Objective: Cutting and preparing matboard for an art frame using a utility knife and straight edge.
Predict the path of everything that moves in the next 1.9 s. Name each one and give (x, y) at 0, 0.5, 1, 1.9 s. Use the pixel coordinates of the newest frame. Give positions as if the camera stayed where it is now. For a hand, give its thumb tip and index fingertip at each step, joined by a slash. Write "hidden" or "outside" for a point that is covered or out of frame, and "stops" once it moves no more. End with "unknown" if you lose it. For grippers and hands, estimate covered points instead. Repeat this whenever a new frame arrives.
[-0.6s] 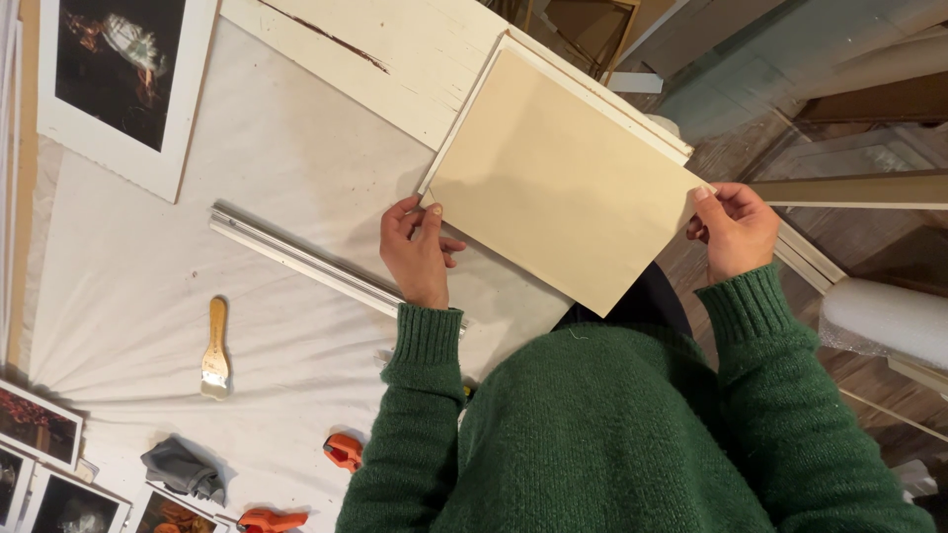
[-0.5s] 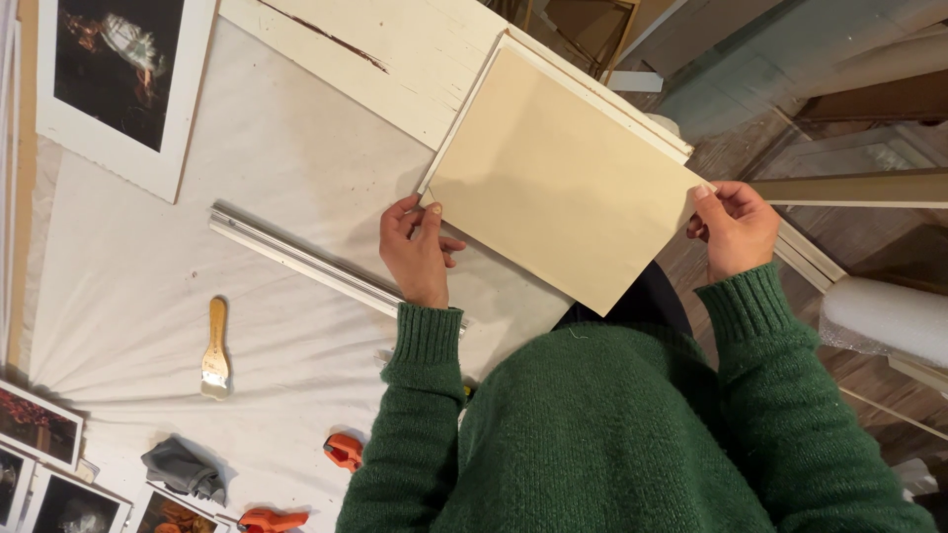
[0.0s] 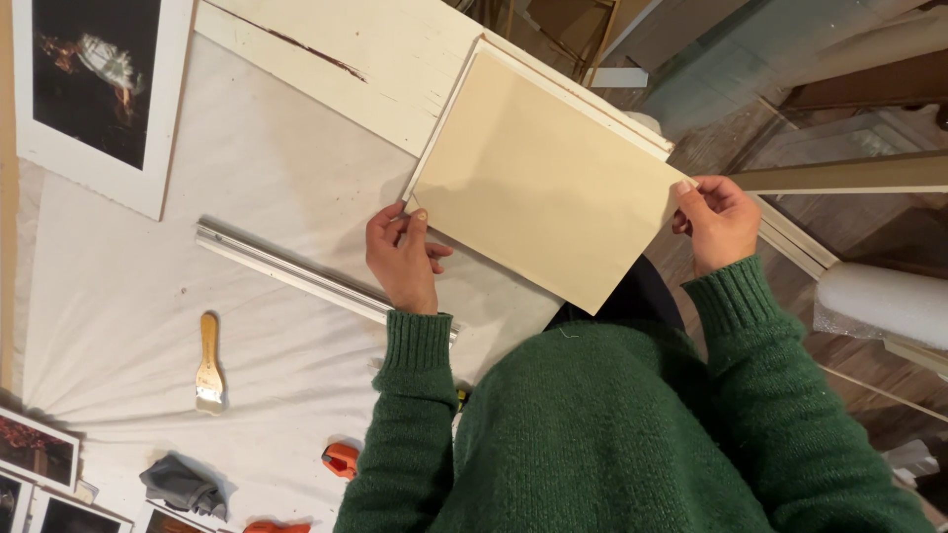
right hand: (682, 186)/(685, 190) (680, 185)/(681, 188) (680, 184)/(682, 187) (645, 207)/(653, 158)

